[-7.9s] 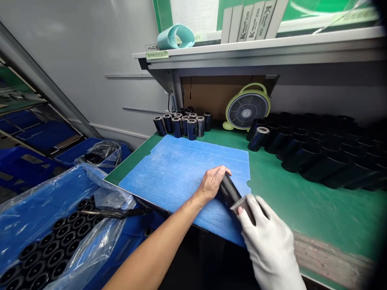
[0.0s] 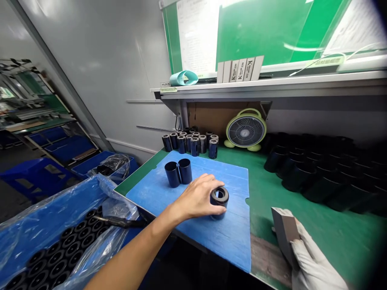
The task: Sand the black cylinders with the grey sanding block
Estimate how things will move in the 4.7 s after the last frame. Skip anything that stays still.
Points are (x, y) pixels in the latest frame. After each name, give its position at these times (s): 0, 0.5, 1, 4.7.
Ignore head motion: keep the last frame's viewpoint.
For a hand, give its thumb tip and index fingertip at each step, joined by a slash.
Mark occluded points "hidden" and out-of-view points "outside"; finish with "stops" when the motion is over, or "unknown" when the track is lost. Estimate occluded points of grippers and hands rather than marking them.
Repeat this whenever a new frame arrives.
black cylinder: (219, 201) (211, 204) (207, 208) (206, 194)
grey sanding block: (287, 234) (266, 226) (245, 219) (212, 183)
left hand: (226, 211)/(227, 189) (198, 179)/(211, 190) (197, 182)/(211, 194) (204, 175)/(212, 183)

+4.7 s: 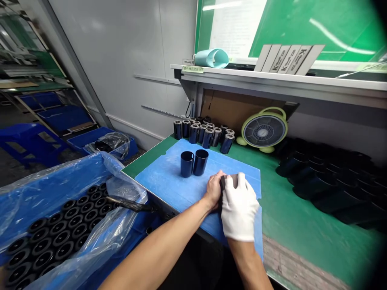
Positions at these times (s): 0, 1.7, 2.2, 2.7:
black cylinder: (223, 192) (221, 197) (235, 205) (245, 233)
grey sanding block: (232, 182) (228, 177) (256, 209) (298, 258)
left hand: (222, 172)/(229, 182) (222, 177)/(230, 184) (236, 189)/(234, 185) (248, 254)/(242, 220)
right hand: (231, 204)/(230, 194) (229, 186)/(227, 181) unknown

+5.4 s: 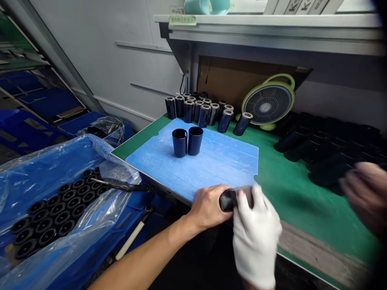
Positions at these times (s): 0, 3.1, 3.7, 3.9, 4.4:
black cylinder: (230, 200) (234, 196) (235, 197) (239, 199) (240, 195)
grey sanding block: hidden (250, 188) (254, 184) (288, 168) (324, 211)

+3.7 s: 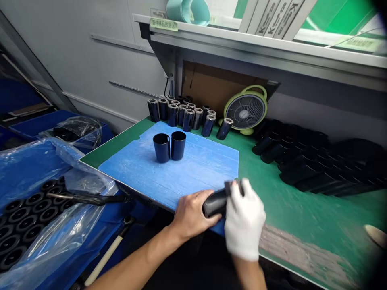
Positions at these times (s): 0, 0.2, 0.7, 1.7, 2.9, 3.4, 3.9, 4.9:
black cylinder: (218, 201) (221, 203) (221, 200) (216, 187) (217, 191) (211, 190) (209, 190) (212, 192)
grey sanding block: (234, 188) (263, 171) (290, 209) (225, 194) (275, 195) (264, 219) (225, 196) hidden
left hand: (219, 217)/(218, 195) (219, 217)/(216, 195) (220, 215)/(216, 192) (213, 165)/(221, 175) (229, 175)/(230, 178) (227, 199)/(210, 173) (224, 195)/(216, 185) (228, 204)/(211, 174)
right hand: (234, 193)/(231, 185) (258, 172)/(261, 162) (281, 221)/(297, 202) (225, 212)/(220, 201) (288, 196)/(288, 183) (272, 225)/(271, 207) (222, 196)/(221, 185) unknown

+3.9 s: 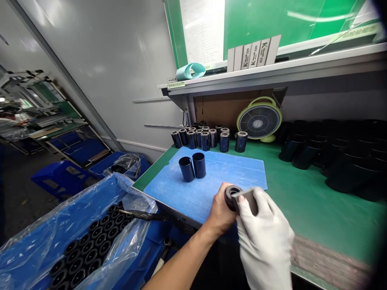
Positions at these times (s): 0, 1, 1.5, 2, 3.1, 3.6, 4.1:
black cylinder: (233, 199) (236, 201) (238, 203) (241, 195) stops
grey sanding block: (247, 202) hidden hidden (310, 220) hidden (248, 193) (285, 206)
left hand: (249, 203)/(239, 194) (254, 212)/(232, 184) (242, 204)/(237, 181) (248, 206)/(251, 180) (231, 177)/(240, 184) (230, 175)/(242, 184) (228, 165)/(238, 177)

